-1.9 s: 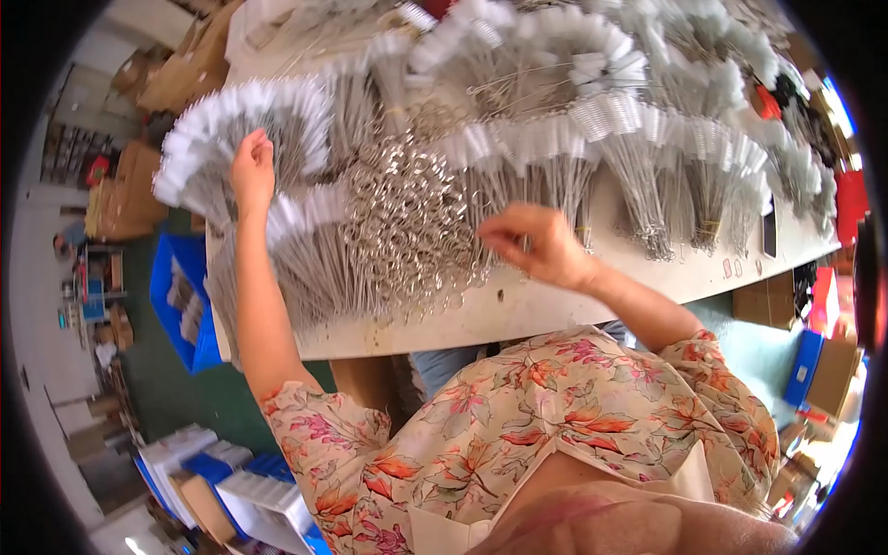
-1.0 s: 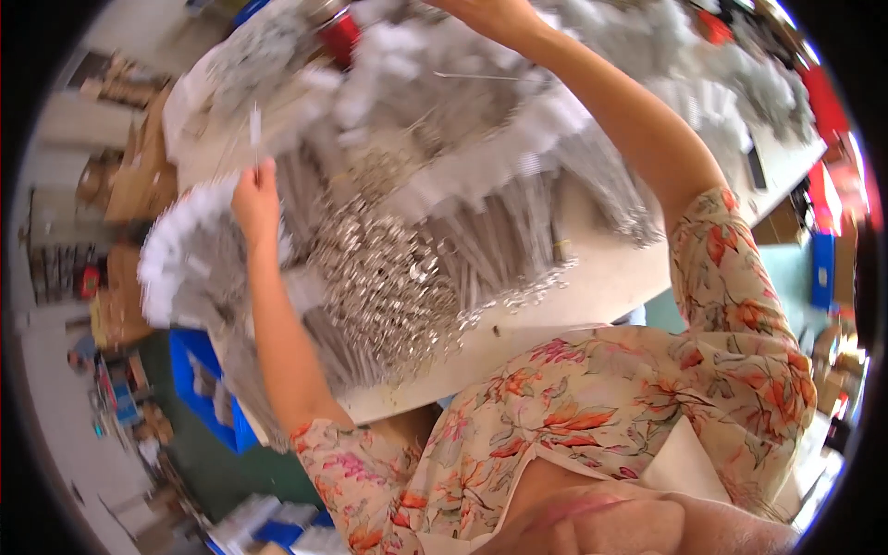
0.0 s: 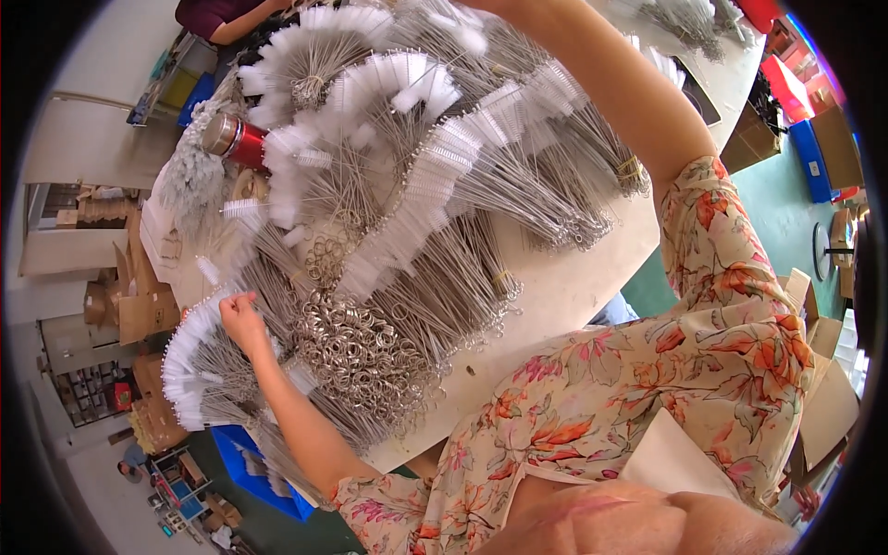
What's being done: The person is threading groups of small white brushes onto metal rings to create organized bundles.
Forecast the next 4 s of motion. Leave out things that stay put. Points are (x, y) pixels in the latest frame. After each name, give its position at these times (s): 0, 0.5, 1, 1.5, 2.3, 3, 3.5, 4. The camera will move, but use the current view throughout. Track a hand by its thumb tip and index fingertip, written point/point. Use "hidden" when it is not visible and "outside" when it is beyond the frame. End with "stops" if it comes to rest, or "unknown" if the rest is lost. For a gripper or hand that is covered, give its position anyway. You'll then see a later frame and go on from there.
bunch of white wire brushes: hidden (498, 105) (546, 225) (471, 184) (457, 23) (409, 37) (318, 121) (372, 39)
left hand: (240, 295)/(243, 296) (248, 309)/(252, 298) (527, 276)/(526, 260) (415, 189)/(404, 188) (286, 306)/(309, 290) (331, 416)/(342, 399) (347, 405)/(360, 391) (353, 405)/(366, 390)
right hand: outside (508, 100)/(505, 129) (502, 167)/(492, 183) (503, 185)/(494, 210) (464, 28)/(472, 23) (431, 34)/(424, 36) (367, 107)/(359, 102) (392, 25)/(410, 31)

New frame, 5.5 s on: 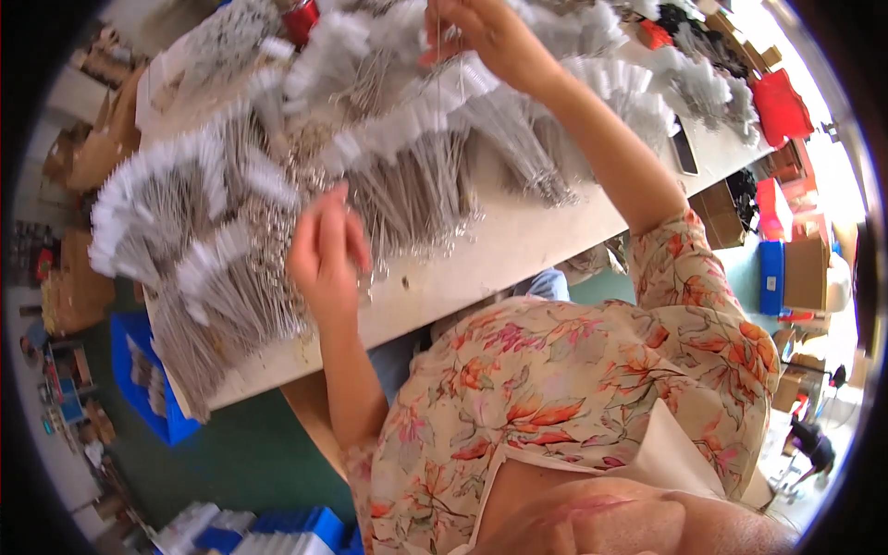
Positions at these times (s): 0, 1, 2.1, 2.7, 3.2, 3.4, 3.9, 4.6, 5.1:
bunch of white wire brushes: (441, 62) (428, 248) (472, 217) (447, 237) (439, 247) (429, 240) (406, 247) (409, 251) (398, 264)
metal ring: hidden hidden (380, 208) (384, 264) (377, 274) (374, 281) (359, 263) (364, 279) (352, 278)
left hand: (337, 207)/(354, 196) (340, 237)/(316, 179) (369, 199)/(368, 198) (371, 242)/(371, 232) (364, 264)/(359, 240) (365, 272)/(357, 244) (357, 281)/(339, 253) (348, 286)/(343, 256) (348, 290)/(336, 259)
right hand: (443, 2)/(433, 18) (397, 254)/(398, 262) (431, 213)/(428, 216) (403, 269)/(394, 260) (398, 277)/(387, 272) (396, 287)/(388, 279) (368, 261)/(361, 268) (366, 270)/(367, 271) (362, 278)/(361, 284)

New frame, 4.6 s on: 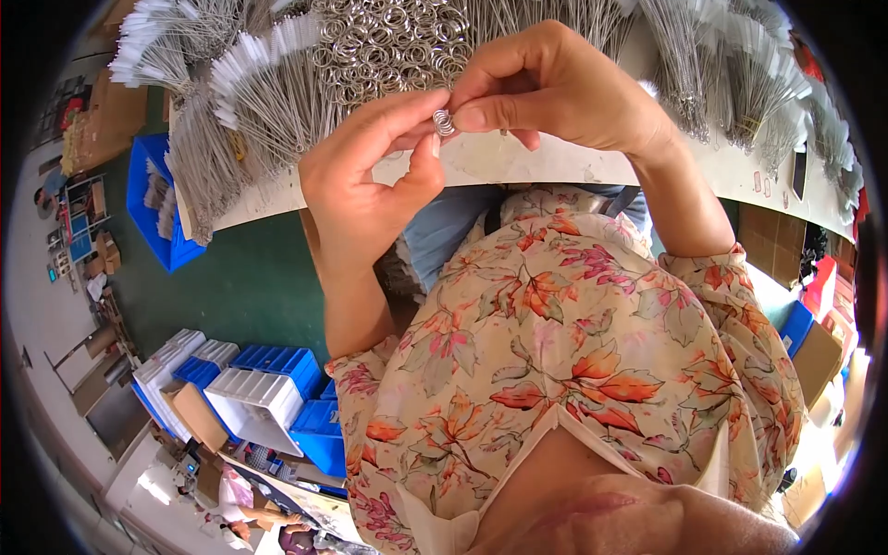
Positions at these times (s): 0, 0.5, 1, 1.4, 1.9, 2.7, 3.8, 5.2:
bunch of white wire brushes: (541, 111) (518, 123) (545, 105) (509, 136) (523, 97) (530, 125) (601, 143) (601, 143)
metal ring: (443, 125) (426, 119) (438, 122) (419, 114) (416, 104) (431, 117) (520, 145) (520, 145)
left hand: (420, 128)/(426, 85) (418, 135)/(415, 86) (425, 131)/(421, 85) (404, 122)/(412, 81) (405, 117)/(405, 80) (423, 129)/(418, 87) (213, 139)/(207, 149) (202, 41)/(204, 27)
right hand: (459, 114)/(457, 116) (450, 123)/(440, 131) (460, 116)/(453, 119) (457, 123)/(448, 137) (449, 94)/(446, 79) (458, 108)/(446, 94) (545, 73)/(542, 66) (734, 58)/(727, 59)

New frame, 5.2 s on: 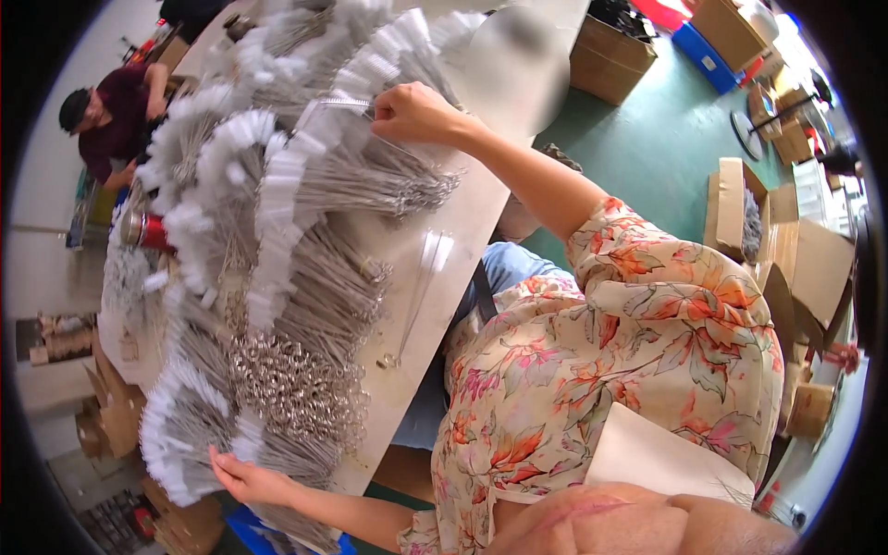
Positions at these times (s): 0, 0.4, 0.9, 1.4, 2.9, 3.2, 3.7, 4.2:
bunch of white wire brushes: (420, 291) (420, 291) (420, 291) (420, 291) (398, 301) hidden hidden hidden
metal ring: (387, 362) (387, 362) (387, 362) hidden (379, 372) (375, 392) (331, 397) (323, 406)
bunch of white wire brushes: (358, 107) (477, 11) (362, 68) (381, 374) (411, 308) (395, 361) (350, 381) (350, 392)
left hand: (219, 461)/(211, 452) (250, 436)/(251, 421) (291, 374)/(286, 350) (347, 338)/(332, 335) (373, 374)/(376, 385) (359, 402)/(348, 389) (339, 406)/(306, 400) (323, 412)/(294, 402)
right hand: (376, 116)/(382, 117) (484, 21)/(487, 19) (362, 40)/(356, 50) (311, 296)/(303, 310) (404, 358)/(400, 356) (387, 386)/(385, 381) (322, 393)/(336, 396) (320, 404)/(328, 401)

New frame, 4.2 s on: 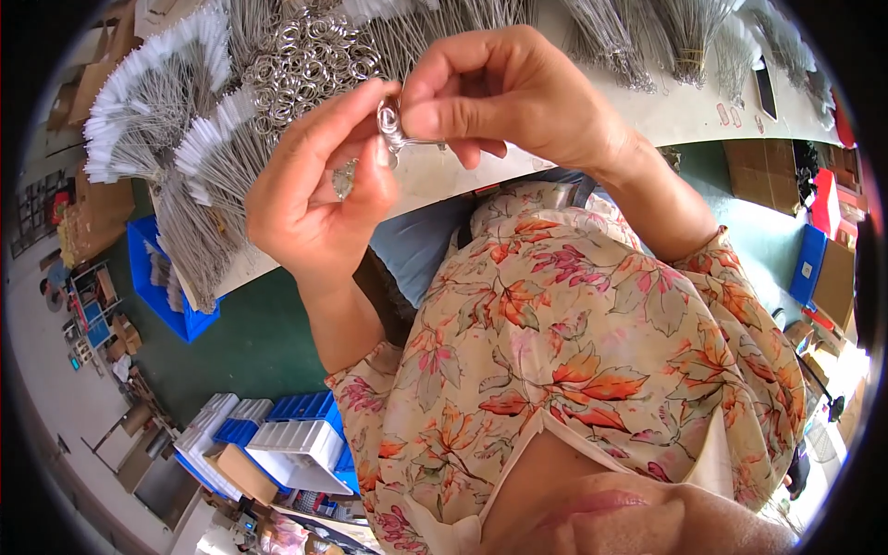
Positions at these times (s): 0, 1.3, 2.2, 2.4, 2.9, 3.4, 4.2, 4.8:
bunch of white wire brushes: hidden (417, 138) (333, 315) (351, 302) (361, 296) (398, 278) hidden hidden
metal ring: (390, 125) (309, 96) (300, 295) (302, 281) (319, 242) hidden hidden hidden
left hand: (379, 134)/(363, 84) (247, 109)/(272, 88) (285, 300)/(294, 295) (286, 293)/(297, 284) (326, 306)/(321, 285) (401, 285)/(401, 277) (236, 307)/(230, 303) (157, 106)/(148, 117)
right hand: (411, 112)/(409, 124) (341, 128)/(335, 126) (396, 203)/(390, 193) (364, 294)/(342, 270) (320, 285)/(321, 290) (372, 276)/(355, 273) (377, 247)/(368, 248) outside

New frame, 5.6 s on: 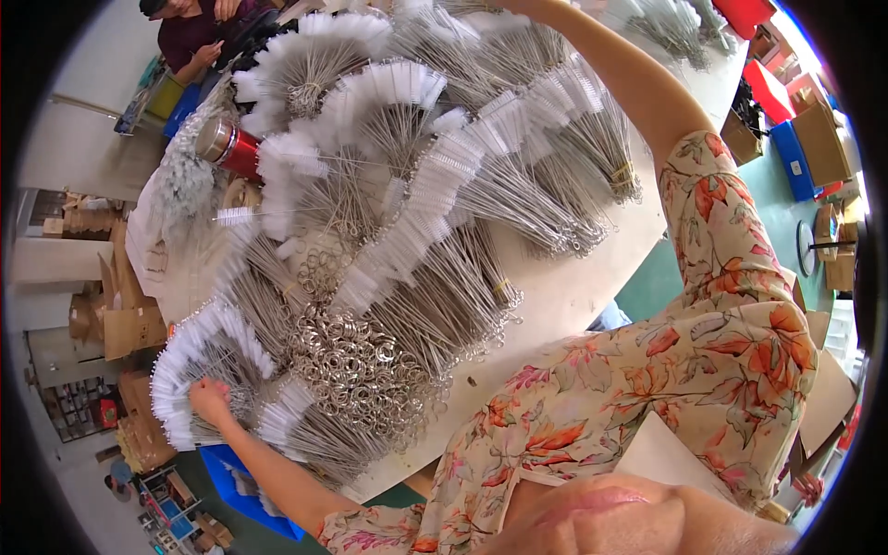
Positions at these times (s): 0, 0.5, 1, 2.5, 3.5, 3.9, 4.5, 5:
bunch of white wire brushes: hidden outside hidden (463, 379) (538, 294) (491, 340) (465, 376) (444, 407)
metal ring: hidden hidden hidden hidden hidden (401, 392) (431, 424) (413, 419)
left hand: (203, 379)/(209, 382) (225, 337)/(229, 334) (251, 327)/(249, 333) (435, 336)/(427, 337) (443, 377)/(433, 378) (402, 392)/(403, 391) (429, 423)/(409, 411) (419, 419)/(396, 417)
right hand: (472, 5)/(482, 3) (490, 4)/outside (424, 6)/(420, 8) (426, 304)/(414, 314) (511, 334)/(514, 332) (456, 354)/(456, 351) (453, 425)/(443, 423) (417, 419)/(416, 418)

